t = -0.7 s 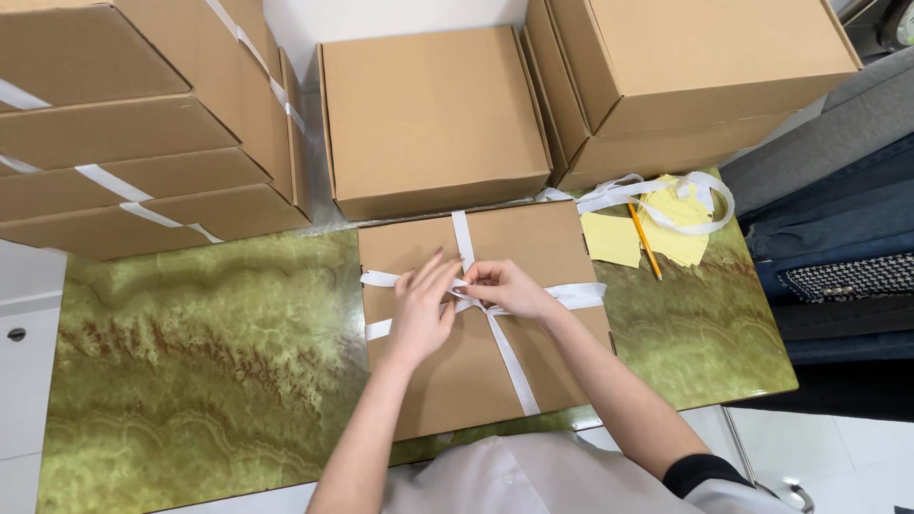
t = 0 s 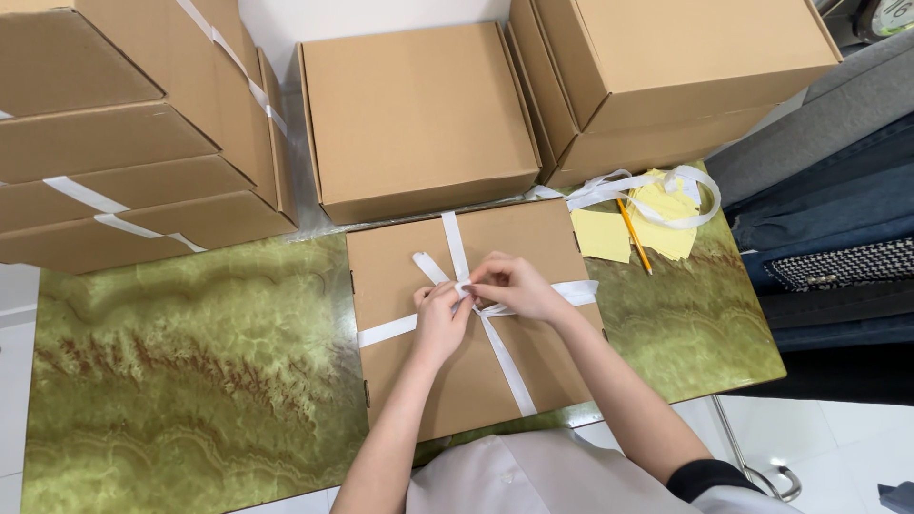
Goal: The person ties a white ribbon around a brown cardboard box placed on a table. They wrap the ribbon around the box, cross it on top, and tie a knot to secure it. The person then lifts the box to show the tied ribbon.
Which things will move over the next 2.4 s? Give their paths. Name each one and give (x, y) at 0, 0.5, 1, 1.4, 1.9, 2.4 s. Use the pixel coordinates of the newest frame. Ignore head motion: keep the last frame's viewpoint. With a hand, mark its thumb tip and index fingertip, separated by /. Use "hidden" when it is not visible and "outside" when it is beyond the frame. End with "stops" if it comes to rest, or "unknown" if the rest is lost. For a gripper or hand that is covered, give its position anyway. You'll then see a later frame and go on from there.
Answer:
left hand: (470, 298)/(476, 301) (472, 292)/(474, 313) (474, 292)/(475, 314) (474, 292)/(475, 314) (487, 299)/(479, 324) (477, 293)/(474, 318)
right hand: (474, 292)/(468, 287) (528, 322)/(526, 307) (517, 320)/(517, 315) (522, 309)/(521, 302) (502, 285)/(503, 287) (476, 272)/(475, 269)

